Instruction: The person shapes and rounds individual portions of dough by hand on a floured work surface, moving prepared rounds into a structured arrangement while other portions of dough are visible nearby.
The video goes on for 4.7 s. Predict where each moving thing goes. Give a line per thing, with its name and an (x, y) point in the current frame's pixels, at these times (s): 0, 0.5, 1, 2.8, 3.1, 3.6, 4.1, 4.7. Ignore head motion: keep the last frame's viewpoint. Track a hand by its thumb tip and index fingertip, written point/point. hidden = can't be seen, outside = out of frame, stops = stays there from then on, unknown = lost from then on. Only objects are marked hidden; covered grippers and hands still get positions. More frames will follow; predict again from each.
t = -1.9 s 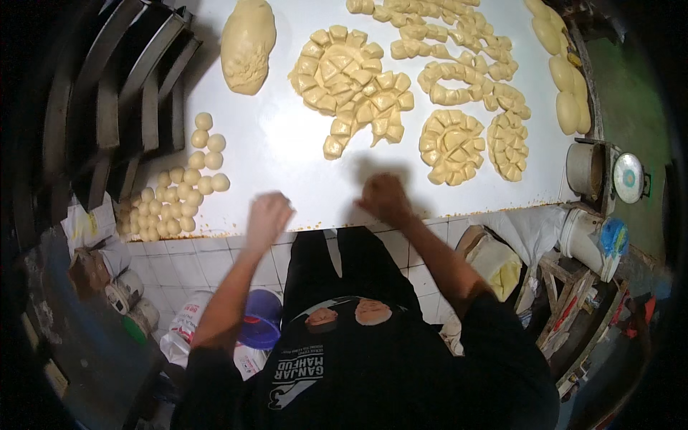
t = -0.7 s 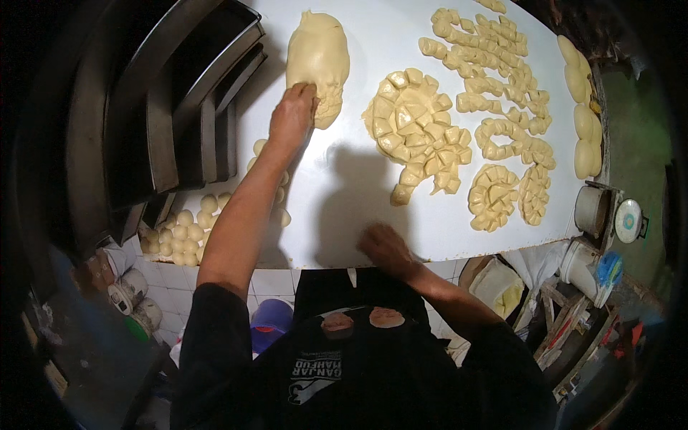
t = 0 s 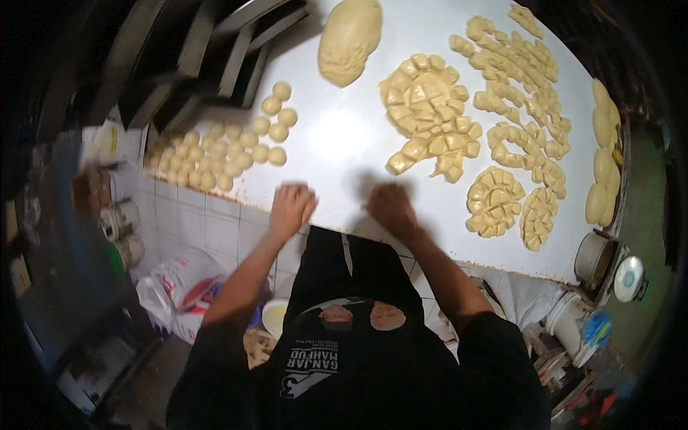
dough ball: hidden (323, 110) (305, 93) stops
left hand: (323, 199)/(320, 193) (327, 187)/(324, 183) (290, 181)/(284, 159) (340, 195)/(337, 189) (348, 205)/(345, 198) (343, 153)/(336, 148) (340, 190)/(339, 180) (326, 192)/(321, 184)
right hand: (361, 210)/(367, 203) (327, 126)/(334, 107) (396, 188)/(408, 185) (370, 196)/(380, 192) (374, 198)/(384, 195) (383, 173)/(390, 164) (369, 47)/(375, 46) (370, 186)/(380, 184)

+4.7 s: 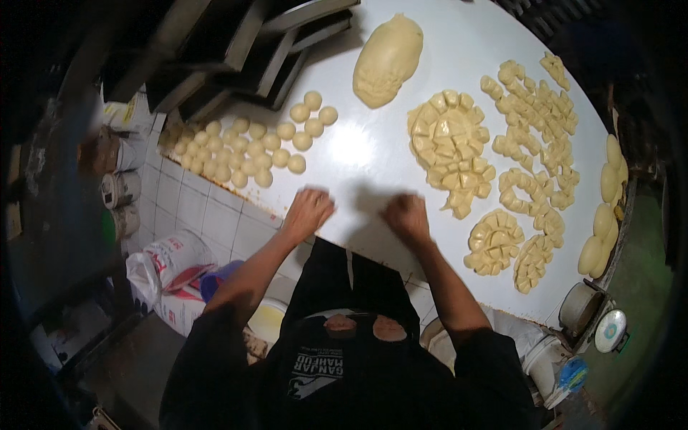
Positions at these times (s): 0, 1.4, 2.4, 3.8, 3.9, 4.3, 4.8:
left hand: (337, 211)/(334, 203) (393, 255)/(395, 251) (389, 195)/(382, 191) (351, 237)/(349, 228) (326, 212)/(321, 198) (354, 187)/(345, 183) (363, 212)/(362, 206)
right hand: (380, 213)/(390, 212) (387, 274)/(395, 259) (403, 197)/(415, 196) (368, 217)/(379, 215) (374, 231)/(387, 221) (394, 201)/(402, 199) (394, 219)/(403, 214)

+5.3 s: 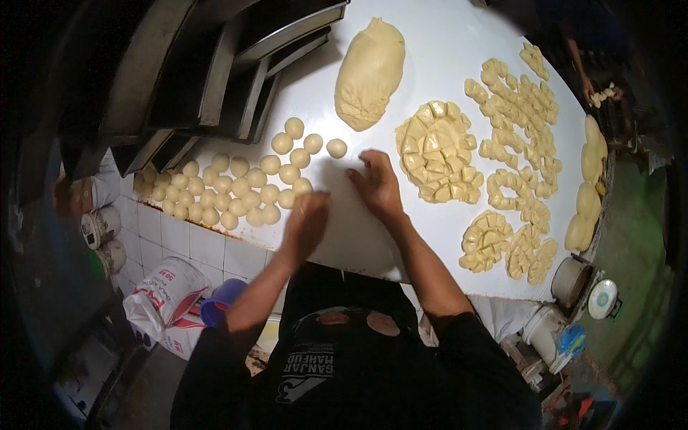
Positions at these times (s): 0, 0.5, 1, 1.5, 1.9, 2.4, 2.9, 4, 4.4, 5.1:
dough ball: (337, 148) (339, 152) (341, 156) stops
dough ball: hidden hidden hidden hidden (418, 258) (385, 250) hidden hidden hidden hidden
dough ball: hidden hidden hidden hidden hidden (432, 225) (434, 260) hidden hidden hidden
left hand: (323, 216)/(326, 200) (329, 220)/(335, 194) (342, 251)/(348, 233) (343, 238)/(349, 219) (418, 242)/(414, 238) (369, 259)/(376, 237) (369, 254)/(373, 247) (386, 238)/(385, 231) (364, 255)/(362, 249) (366, 99)/(360, 97)
right hand: (349, 173)/(362, 157) (387, 90)/(386, 81) (358, 214)/(360, 208) (388, 184)/(393, 173) (404, 259)/(408, 250) (425, 235)/(430, 228) (424, 269)/(432, 261) (394, 228)/(405, 231) (389, 258)/(396, 255) (395, 248)/(402, 242)

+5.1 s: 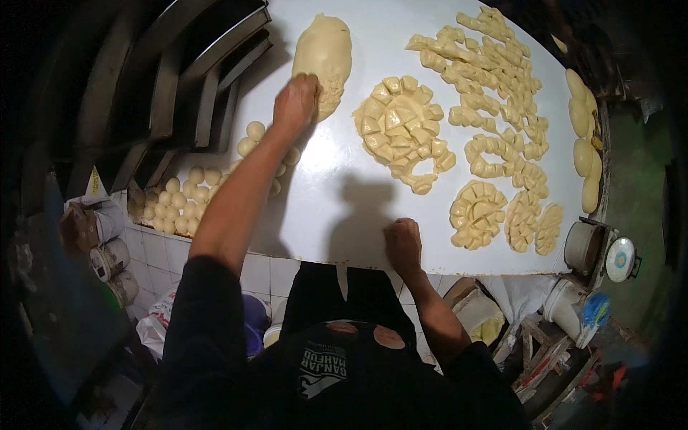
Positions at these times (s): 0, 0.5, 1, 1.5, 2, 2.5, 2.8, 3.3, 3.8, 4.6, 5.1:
dough ball: hidden hidden hidden (362, 186) (292, 154) stops
dough ball: hidden hidden hidden hidden hidden (436, 159) (406, 246) hidden hidden (377, 193) (324, 165)
dough ball: hidden hidden hidden hidden hidden (354, 265) (333, 242) hidden hidden hidden hidden
left hand: (317, 89)/(312, 89) (338, 215)/(331, 203) (354, 233)/(346, 228) (334, 215)/(331, 208) (316, 191)/(308, 169) (348, 265)/(348, 255) (324, 244)/(325, 220) (362, 202)/(353, 199) (351, 244)/(346, 238) (332, 218)/(326, 219) (320, 253)/(315, 248)
right hand: (381, 235)/(387, 228) (365, 214)/(373, 209) (363, 225)/(374, 215) (362, 186)/(361, 169) (388, 219)/(401, 209) (419, 187)/(437, 178) (407, 237)/(412, 230) (383, 200)/(393, 195) (387, 231)/(397, 225) (373, 204)/(375, 182) (361, 222)/(363, 214)

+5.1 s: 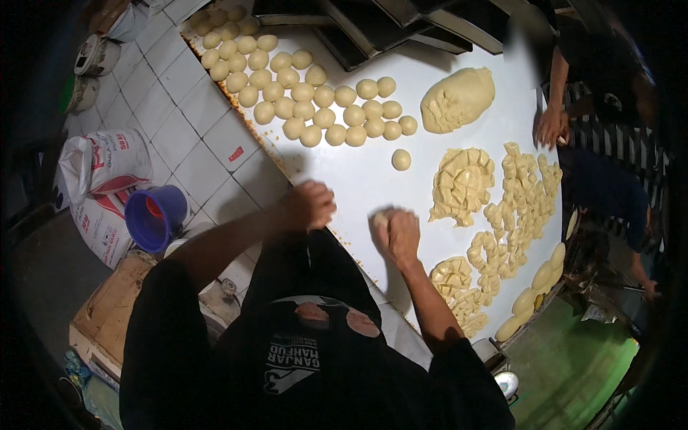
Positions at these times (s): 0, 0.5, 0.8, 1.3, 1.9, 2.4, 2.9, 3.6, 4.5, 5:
dough ball: hidden hidden hidden (288, 176) (277, 130) stops
dough ball: (380, 220) (366, 203) (356, 190) (336, 164) (324, 157) stops
dough ball: hidden hidden hidden hidden hidden (454, 245) hidden hidden hidden (446, 173)
short strip of cut dough: hidden hidden hidden hidden hidden (442, 213) (428, 216) stops
left hand: (325, 217)/(326, 211) (368, 191)/(362, 188) (344, 191)/(343, 177) (294, 173)/(295, 161) (402, 207)/(404, 191) (384, 208)/(381, 206) (370, 218)/(375, 202) (353, 222)/(353, 213) (369, 186)/(367, 179) (344, 215)/(356, 204)
right hand: (377, 221)/(385, 216) (377, 182)/(388, 184) (382, 185)/(392, 185) (322, 174)/(334, 149) (426, 216)/(441, 220) (455, 246)/(457, 248) (378, 233)/(398, 230) (379, 235)/(390, 242) (412, 236)/(415, 241) (438, 172)/(450, 166)

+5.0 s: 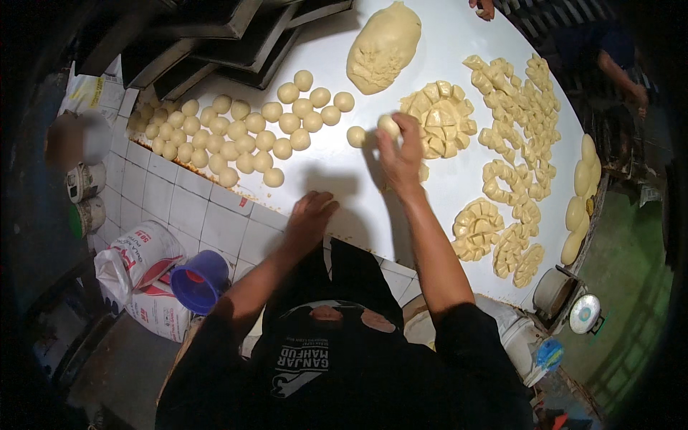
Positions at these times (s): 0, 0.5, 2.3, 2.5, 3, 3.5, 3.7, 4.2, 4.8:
dough ball: (388, 127) (355, 114) stops
short strip of cut dough: (423, 172) (423, 172) (423, 172) (423, 172) (415, 215) hidden hidden hidden hidden
left hand: (330, 215)/(333, 200) (311, 249)/(303, 221) (249, 217)/(232, 201) (266, 206)/(251, 184) (340, 197)/(343, 190) (342, 215)/(337, 211) (363, 206)/(355, 204) (335, 209)/(331, 205) (339, 216)/(339, 210)
right hand: (377, 132)/(387, 118) (315, 196)/(323, 188) (263, 205)/(262, 186) (318, 180)/(314, 168) (429, 211)/(430, 212) (391, 233)/(402, 229) (376, 209)/(388, 202) (383, 217)/(393, 209) (388, 211)/(394, 205)

